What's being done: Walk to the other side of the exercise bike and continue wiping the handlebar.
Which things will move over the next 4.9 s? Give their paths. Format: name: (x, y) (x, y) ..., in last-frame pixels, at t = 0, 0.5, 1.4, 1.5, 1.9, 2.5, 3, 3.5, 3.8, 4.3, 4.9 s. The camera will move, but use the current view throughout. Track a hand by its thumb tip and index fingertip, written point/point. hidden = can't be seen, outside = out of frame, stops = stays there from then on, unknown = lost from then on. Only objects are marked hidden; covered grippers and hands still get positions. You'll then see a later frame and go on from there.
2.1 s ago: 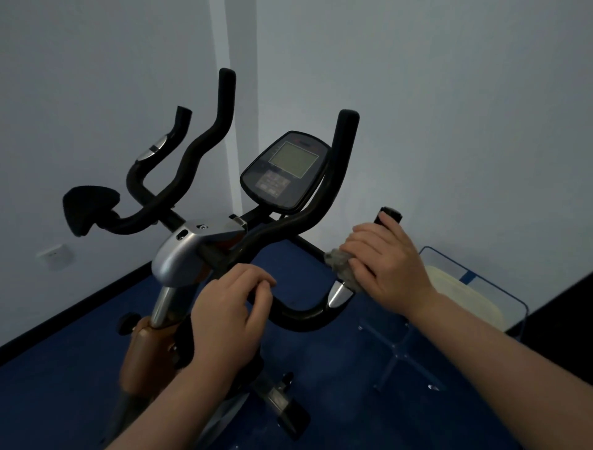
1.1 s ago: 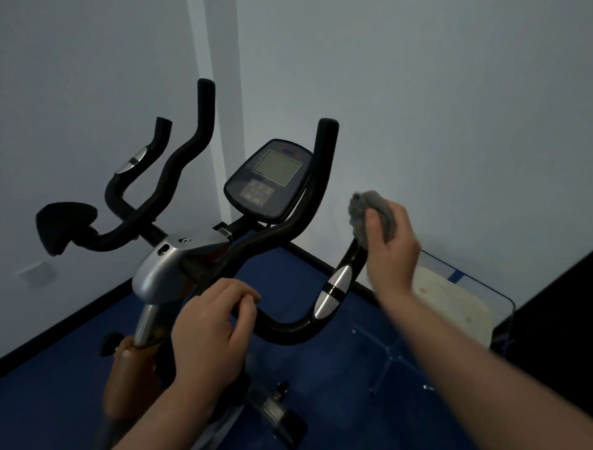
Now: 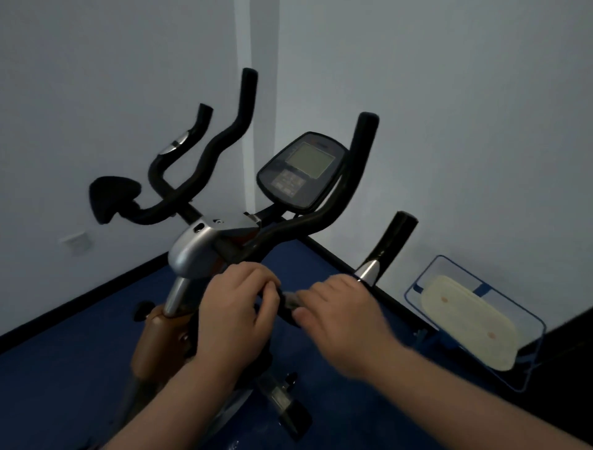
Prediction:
gray cleaning cloth: (292, 301) (268, 297) (258, 278) (272, 296) (264, 292) (216, 277) (249, 247) (232, 243) (242, 246) (218, 251) (283, 217)
left hand: (269, 282)/(275, 288) (212, 302)/(211, 278) (212, 303)/(215, 283) (212, 304)/(218, 285) (210, 308)/(205, 292) (226, 311)/(205, 314) (240, 294)/(209, 273) (237, 291)/(223, 277) (241, 293)/(222, 278) (220, 267)/(231, 266) (220, 267)/(231, 250)
right hand: (296, 303)/(305, 307) (252, 276)/(256, 275) (255, 282)/(263, 274) (268, 295)/(270, 280) (267, 293)/(256, 269) (235, 290)/(215, 289) (271, 250)/(250, 252) (254, 248)/(232, 246) (262, 245)/(241, 244) (244, 250)/(220, 246) (304, 229)/(283, 212)

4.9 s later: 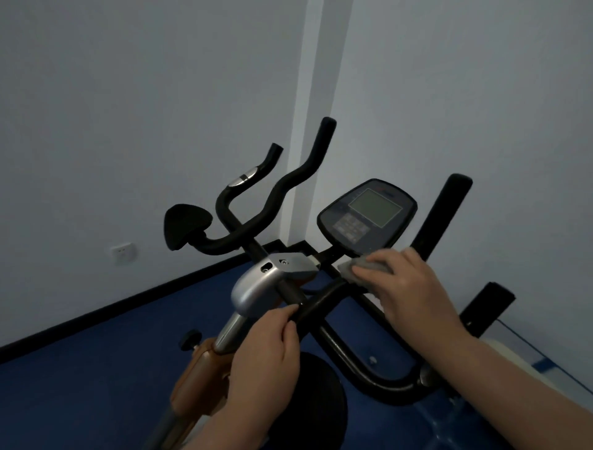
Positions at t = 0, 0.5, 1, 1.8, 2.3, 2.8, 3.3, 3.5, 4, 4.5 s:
gray cleaning cloth: (357, 269) (410, 240) (416, 251) (451, 199) (446, 193) (441, 205) (415, 250) (400, 286) (412, 271) (406, 267)
left hand: (294, 316)/(305, 298) (334, 302)/(336, 264) (343, 301)/(358, 259) (337, 291)/(358, 251) (371, 280)/(378, 247) (368, 272)/(375, 248) (363, 274)/(366, 256) (361, 272)/(366, 268) stops
right hand: (377, 284)/(360, 264) (409, 246)/(405, 228) (423, 254)/(423, 234) (462, 190)/(484, 167) (443, 223)/(447, 184) (449, 246)/(445, 191) (419, 240)/(414, 225) (408, 251)/(394, 245) (423, 238)/(408, 233) (420, 242)/(409, 228)

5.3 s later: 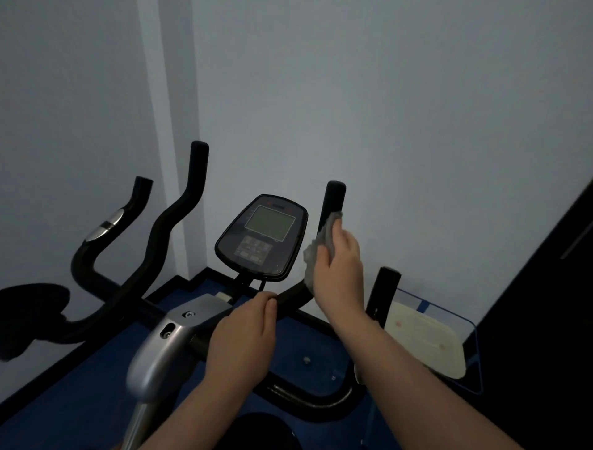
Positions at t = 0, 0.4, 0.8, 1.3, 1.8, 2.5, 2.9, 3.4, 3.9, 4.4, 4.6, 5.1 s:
gray cleaning cloth: (320, 246) (323, 248) (332, 228) (320, 264) (345, 278) (312, 287) (308, 210) (319, 233) (318, 266) (301, 291) (300, 295) (280, 315)
left hand: (272, 296)/(278, 299) (272, 296)/(277, 301) (271, 296)/(276, 304) (270, 296)/(277, 304) (270, 296)/(274, 307) (271, 296)/(277, 305) (271, 298)/(274, 309) (272, 296)/(273, 310) (269, 295)/(271, 309) (250, 311)/(243, 289) (224, 342)/(221, 318) (216, 353)/(216, 337)
right hand: (325, 240)/(334, 211) (334, 232)/(334, 216) (343, 203)/(330, 209) (326, 241)/(319, 252) (355, 250)/(348, 250) (308, 278)/(311, 265) (322, 221)/(317, 213) (308, 253)/(304, 239) (310, 272)/(298, 264) (294, 291)/(280, 288) (291, 275)/(274, 266) (272, 314)/(254, 301)

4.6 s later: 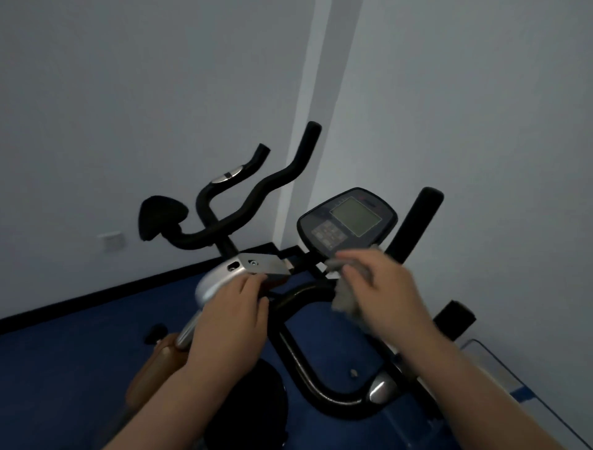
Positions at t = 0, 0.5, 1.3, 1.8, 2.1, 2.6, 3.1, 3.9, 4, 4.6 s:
gray cleaning cloth: (347, 286) (321, 295) (327, 277) (321, 274) (289, 280) (275, 305) (314, 283) (289, 335) (294, 348) (310, 387)
left hand: (266, 293)/(272, 273) (257, 298)/(263, 287) (258, 297)/(264, 287) (233, 321)/(244, 309) (224, 323)/(235, 313) (220, 326)/(232, 343) (217, 335)/(234, 327) (240, 334)/(257, 315) (240, 336)/(256, 314) (265, 330)/(276, 316)
right hand: (346, 264)/(333, 249) (314, 291)/(303, 272) (325, 280)/(329, 266) (325, 276)/(322, 263) (290, 269)/(281, 256) (271, 293)/(263, 283) (307, 276)/(299, 266) (282, 345)/(279, 325) (292, 366)/(287, 344) (312, 403)/(297, 379)

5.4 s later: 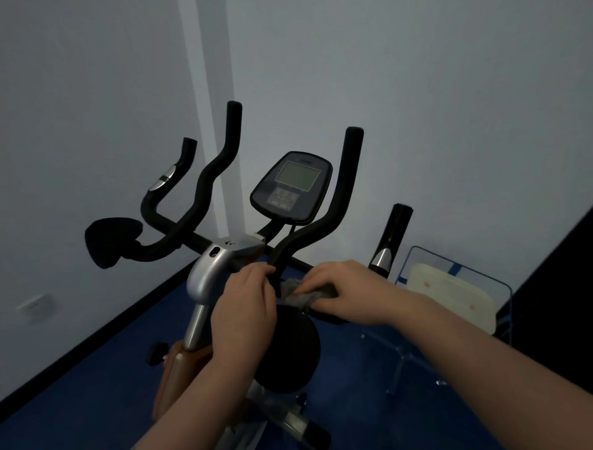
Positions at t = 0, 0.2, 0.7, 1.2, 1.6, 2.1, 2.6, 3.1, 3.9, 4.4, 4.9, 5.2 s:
gray cleaning cloth: (301, 294) (298, 296) (295, 290) (297, 293) (367, 264) (379, 236) (371, 255) (387, 249) (307, 280) (252, 253) (269, 267) (265, 265)
left hand: (264, 281)/(272, 267) (264, 281)/(271, 267) (265, 282)/(271, 268) (264, 282)/(271, 268) (283, 283)/(285, 263) (288, 294)/(288, 286) (289, 295)/(287, 287) (290, 294)/(289, 286) (268, 296)/(269, 279) (266, 299)/(265, 283) (263, 296)/(257, 287) (263, 278)/(258, 273)
right hand: (308, 304)/(292, 294) (291, 293)/(297, 294) (288, 292)/(281, 275) (295, 291)/(289, 279) (375, 272)/(365, 261) (377, 247)/(386, 222) (375, 272)/(379, 246) (385, 263)/(399, 237) (304, 276)/(304, 271) (246, 255)/(243, 244) (234, 269)/(239, 263) (256, 274)/(246, 271)

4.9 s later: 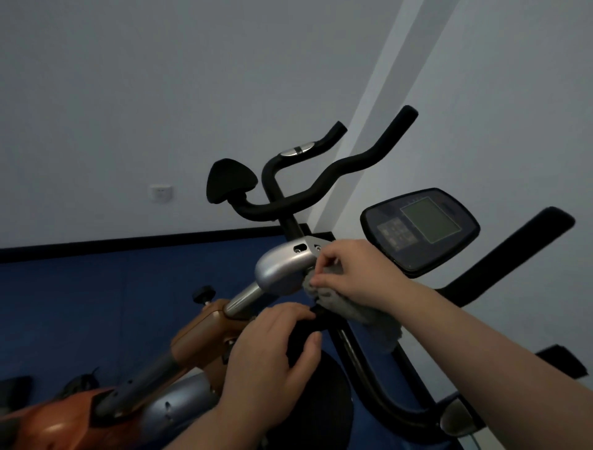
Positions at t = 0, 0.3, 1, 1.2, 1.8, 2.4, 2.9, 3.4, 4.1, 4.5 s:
gray cleaning cloth: (343, 302) (340, 298) (322, 303) (357, 298) (335, 311) (339, 277) (315, 276) (330, 283) (343, 287) (345, 287)
left hand: (319, 334)/(319, 318) (331, 316)/(329, 304) (317, 321)/(319, 315) stops
right hand: (308, 279)/(316, 276) (325, 302)/(317, 289) (313, 294)/(302, 292) (352, 288)/(338, 286) (317, 290)/(310, 293) (318, 268)/(324, 253) (309, 283)/(295, 269) (328, 284)/(310, 284) (336, 282)/(319, 284) (329, 275)/(321, 269)

